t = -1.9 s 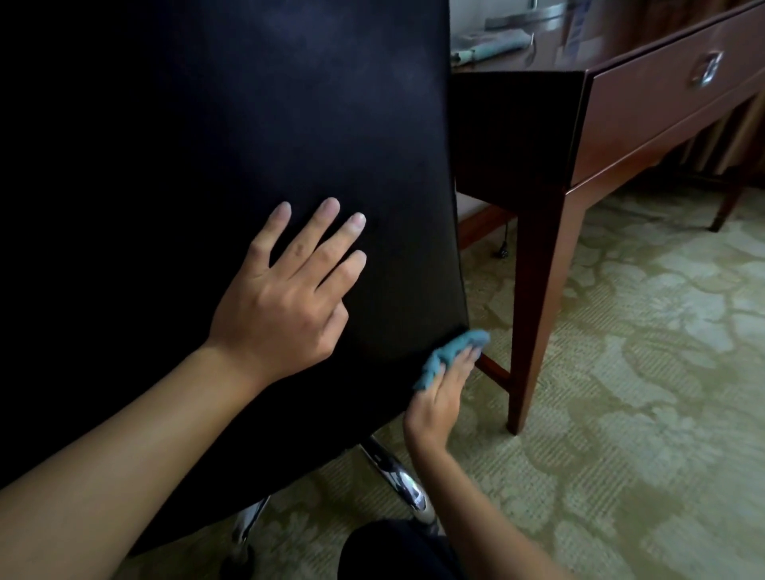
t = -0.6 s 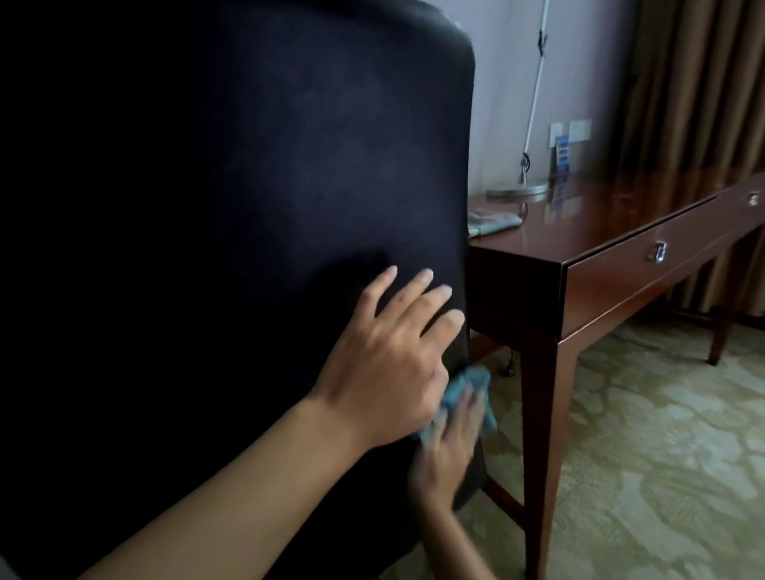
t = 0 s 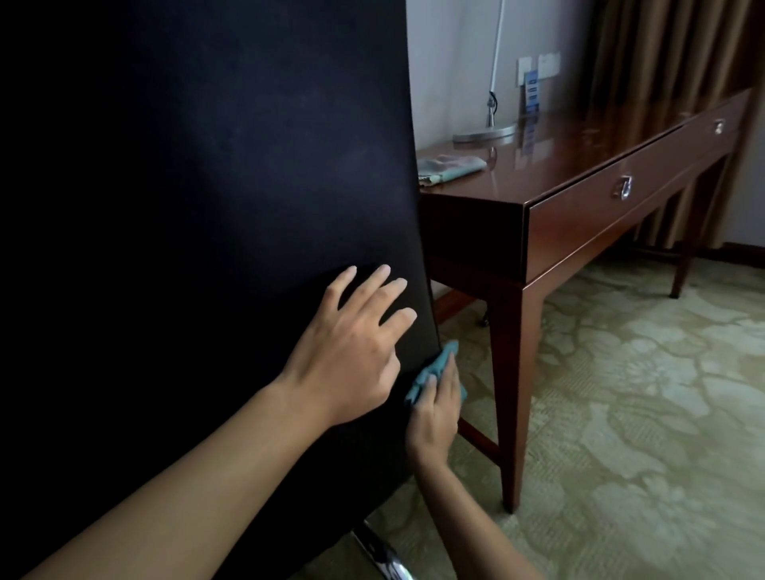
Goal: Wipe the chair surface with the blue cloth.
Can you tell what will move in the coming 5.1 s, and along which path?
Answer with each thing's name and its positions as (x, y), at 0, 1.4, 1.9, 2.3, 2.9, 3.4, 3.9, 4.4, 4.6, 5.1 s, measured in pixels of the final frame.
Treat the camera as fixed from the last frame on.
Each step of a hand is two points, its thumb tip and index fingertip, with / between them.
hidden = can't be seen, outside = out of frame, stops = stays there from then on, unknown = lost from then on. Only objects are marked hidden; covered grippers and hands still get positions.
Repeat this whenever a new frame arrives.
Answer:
blue cloth: (436, 371) (150, 272) (244, 446) (242, 460) outside hidden outside outside (501, 18) (505, 141)
left hand: (385, 350)/(400, 311) (53, 363)/(101, 347) (147, 516)/(172, 482) (159, 510)/(155, 499) unknown
right hand: (434, 374)/(454, 349) (80, 377)/(24, 297) (221, 535)/(179, 490) (208, 514)/(182, 483) unknown

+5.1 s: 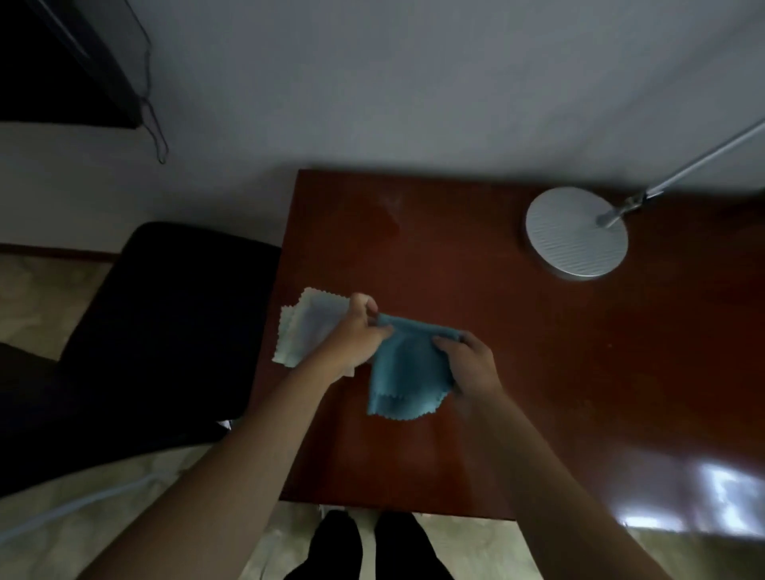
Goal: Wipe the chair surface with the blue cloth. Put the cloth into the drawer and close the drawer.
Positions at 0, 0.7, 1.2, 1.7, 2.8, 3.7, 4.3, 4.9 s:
blue cloth: (410, 366) (414, 346) (414, 346) (414, 346) (414, 346) (414, 346) (418, 346) (410, 406)
wooden desk drawer: (435, 516) (435, 516) (435, 516) (424, 505) (421, 577) outside stops
left hand: (387, 323)/(378, 310) (376, 402)/(383, 397) (379, 520)/(390, 507) (415, 554)/(411, 497) (395, 576)/(384, 556) (384, 509)/(389, 501) (388, 359)/(364, 350) (379, 414)/(371, 419)
right hand: (434, 343)/(432, 338) (428, 411)/(427, 395) (445, 537)/(435, 538) (422, 516)/(423, 514) outside/(434, 561) (432, 533)/(425, 530) (441, 368)/(447, 357) (421, 415)/(423, 416)

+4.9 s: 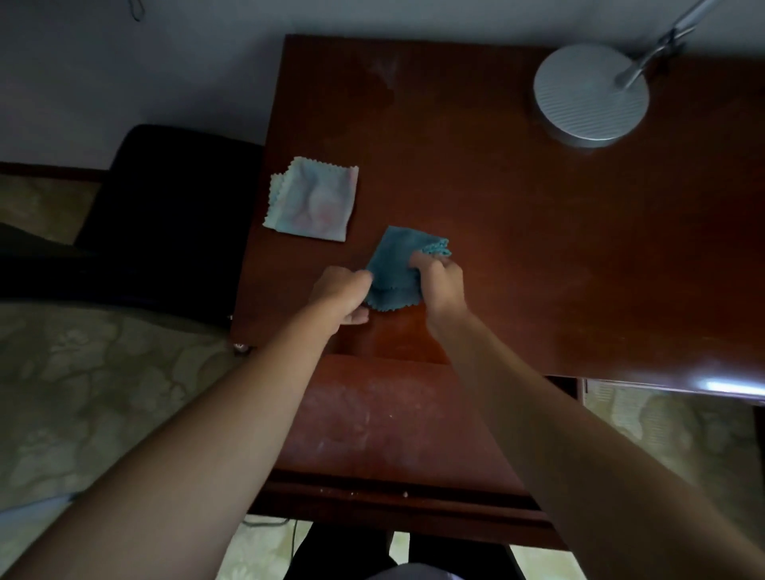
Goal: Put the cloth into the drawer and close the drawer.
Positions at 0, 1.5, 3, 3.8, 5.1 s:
blue cloth: (400, 268) (303, 434) (303, 434) (303, 434) hidden
pale pink and green cloth: (313, 199) (313, 199) (363, 421) (370, 432) hidden
wooden desk drawer: (404, 509) (404, 509) (404, 509) (402, 514) (411, 379)
left hand: (368, 273)/(362, 283) (286, 258)/(281, 239) (343, 437)/(324, 401) (366, 542)/(367, 492) (368, 357)/(380, 366)
right hand: (408, 264)/(410, 264) (359, 289)/(350, 284) (393, 441)/(391, 413) (385, 544)/(381, 481) (411, 389)/(403, 393)

